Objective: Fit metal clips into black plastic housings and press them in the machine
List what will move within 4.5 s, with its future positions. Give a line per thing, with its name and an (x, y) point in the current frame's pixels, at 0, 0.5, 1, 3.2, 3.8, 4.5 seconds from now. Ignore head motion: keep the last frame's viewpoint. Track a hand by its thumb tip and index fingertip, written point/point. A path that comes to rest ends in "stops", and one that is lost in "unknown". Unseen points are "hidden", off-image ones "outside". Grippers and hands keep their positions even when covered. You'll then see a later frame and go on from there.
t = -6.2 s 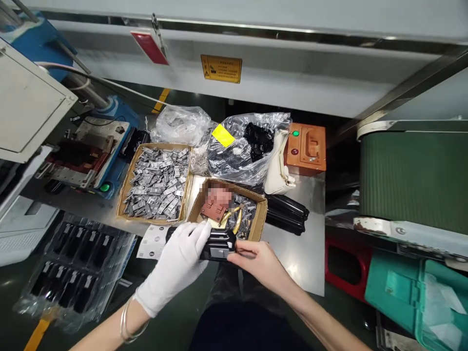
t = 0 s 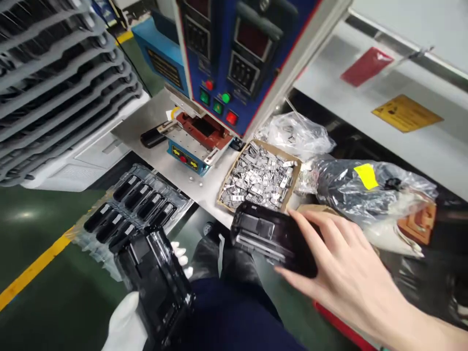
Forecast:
black plastic housing: hidden hidden (188, 276) (214, 191) (215, 125) (204, 122)
black plastic housing: (274, 239) (313, 293) (313, 290) hidden (247, 207) (247, 207)
right hand: (281, 262)/(293, 210) (359, 280)/(278, 282) (347, 271)/(277, 253) (213, 211)/(231, 189) (219, 137)/(232, 125) (209, 132)/(221, 122)

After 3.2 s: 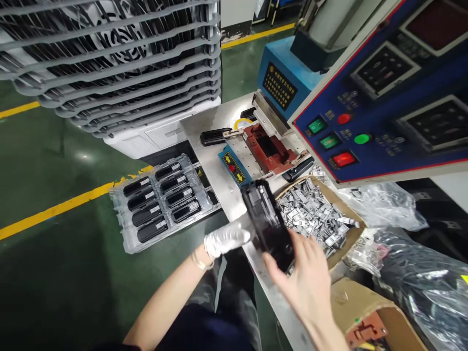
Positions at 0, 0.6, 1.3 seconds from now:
black plastic housing: (268, 222) (281, 149) (270, 142)
left hand: (250, 234)/(266, 219) (233, 165)/(215, 152) (234, 161)/(226, 142)
right hand: (265, 248)/(286, 228) (281, 161)/(301, 154) (271, 153)/(288, 147)

